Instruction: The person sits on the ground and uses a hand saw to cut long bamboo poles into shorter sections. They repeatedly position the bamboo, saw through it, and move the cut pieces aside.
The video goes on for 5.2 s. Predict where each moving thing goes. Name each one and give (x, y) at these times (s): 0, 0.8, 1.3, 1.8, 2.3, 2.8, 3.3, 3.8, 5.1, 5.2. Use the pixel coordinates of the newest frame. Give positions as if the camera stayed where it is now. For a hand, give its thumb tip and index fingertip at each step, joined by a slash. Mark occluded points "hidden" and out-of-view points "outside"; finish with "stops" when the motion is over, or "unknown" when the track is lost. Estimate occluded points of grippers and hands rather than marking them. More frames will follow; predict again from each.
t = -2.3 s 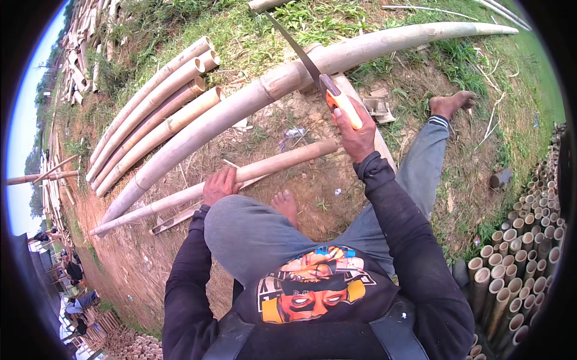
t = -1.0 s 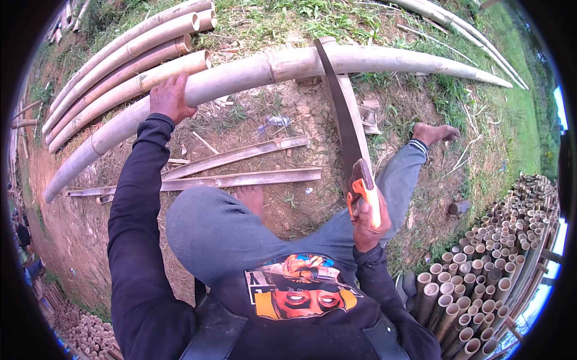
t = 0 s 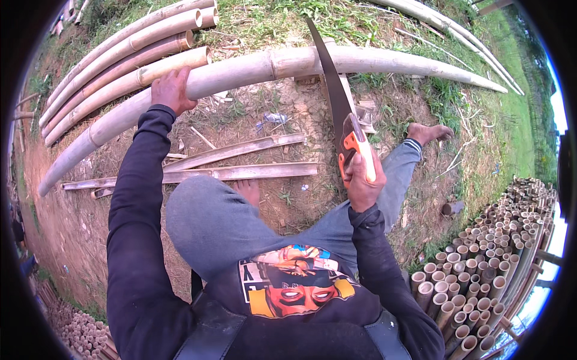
hand saw with orange handle: (341, 112) (332, 54) (329, 50) (336, 81) (341, 99) (346, 130) (349, 145) (348, 140) (340, 121) (335, 89)
right hand: (356, 156)/(360, 142) (349, 82)/(353, 75) (345, 73)/(345, 67) (353, 106)/(355, 97) (356, 134)/(358, 122) (359, 169)/(365, 152) (360, 189)/(367, 172) (360, 188)/(367, 169) (349, 169)/(358, 152) (345, 130)/(354, 117)

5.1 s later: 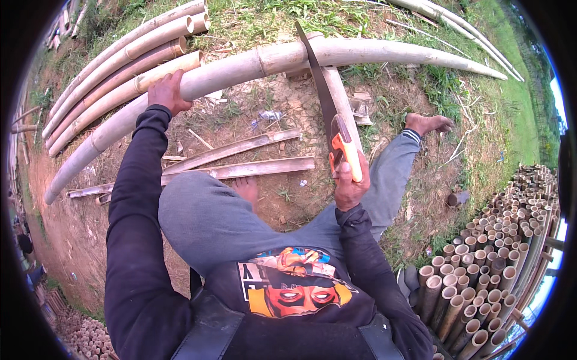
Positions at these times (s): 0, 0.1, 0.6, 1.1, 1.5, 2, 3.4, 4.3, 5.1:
hand saw with orange handle: (331, 112) (323, 81) (314, 45) (322, 72) (341, 132) (338, 120) (310, 44) (331, 109) (319, 67)
right hand: (343, 160)/(353, 143) (337, 121)/(346, 108) (329, 69)/(334, 68) (341, 102)/(343, 104) (356, 179)/(358, 176) (357, 166)/(358, 164) (328, 53)/(328, 60) (351, 140)/(350, 143) (336, 96)/(336, 100)

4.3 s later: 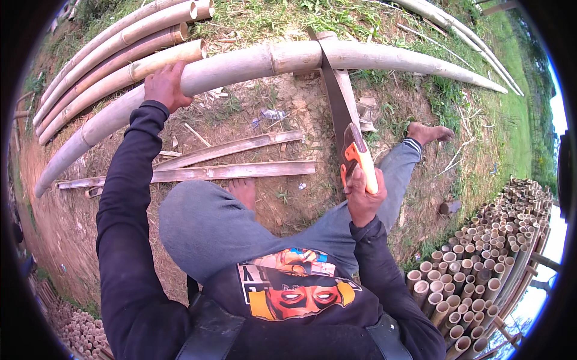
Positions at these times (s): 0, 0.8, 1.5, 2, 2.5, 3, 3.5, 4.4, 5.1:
hand saw with orange handle: (343, 119) (335, 73) (348, 144) (347, 135) (347, 123) (343, 107) (337, 88) (331, 56) (337, 86)
right hand: (360, 153)/(358, 155) (348, 105)/(347, 108) (358, 184)/(359, 182) (357, 176)/(357, 174) (353, 162)/(354, 160) (347, 148)/(348, 148) (338, 134)/(341, 130) (329, 91)/(334, 90) (335, 127)/(338, 124)

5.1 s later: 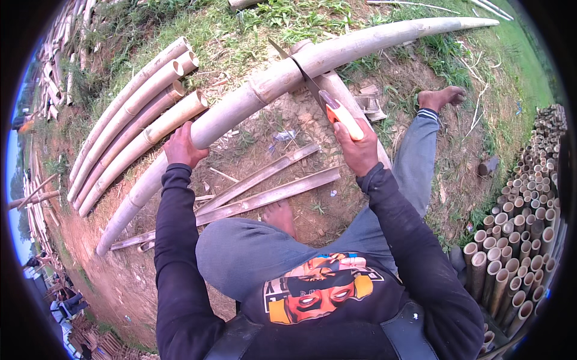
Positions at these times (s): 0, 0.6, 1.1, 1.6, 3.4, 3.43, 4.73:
hand saw with orange handle: (320, 94) (340, 128) (337, 124) (329, 118) (323, 134) stops
long thick bamboo pole: (275, 82) (277, 82) (276, 80) (378, 39) (378, 39) (378, 39) (362, 39)
short pale bamboo section: hidden hidden hidden (190, 154) (121, 141) stops
left hand: (204, 150)/(190, 123) (206, 150)/(193, 123) (206, 150)/(192, 124) (207, 156)/(194, 130) (138, 154)/(132, 158) (150, 154)/(142, 157) (192, 151)/(181, 105)
right hand: (339, 130)/(342, 126) (356, 167)/(359, 160) (353, 161)/(356, 155) (344, 151)/(346, 146) (234, 136)/(234, 126) (249, 147)/(249, 137) (342, 155)/(337, 157)

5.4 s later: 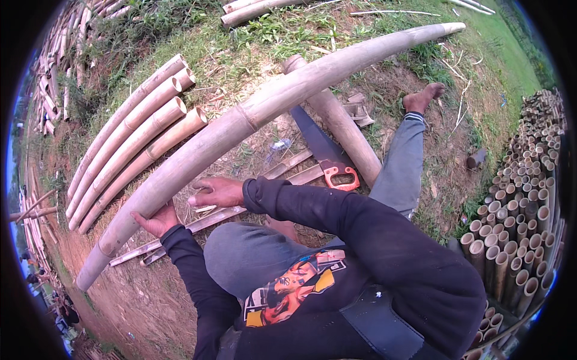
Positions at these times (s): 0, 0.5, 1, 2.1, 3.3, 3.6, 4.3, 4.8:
long thick bamboo pole: (257, 112) (229, 125) (229, 125) (202, 140) (196, 143) stops
long split bamboo strip: (212, 219) (220, 216) (205, 220) (166, 170) (154, 178) (161, 178) stops
left hand: (133, 216)/(139, 195) (139, 210)/(148, 207) (221, 216)/(215, 211) (207, 152)/(193, 142) (222, 186)/(209, 170) (226, 188)/(214, 172) (228, 191)/(217, 175) (229, 191)/(218, 175)
right hand: (192, 202)/(195, 186) (315, 191)/(310, 175) (318, 175)/(314, 163) (319, 82)/(303, 66) (311, 78)/(296, 65) stops

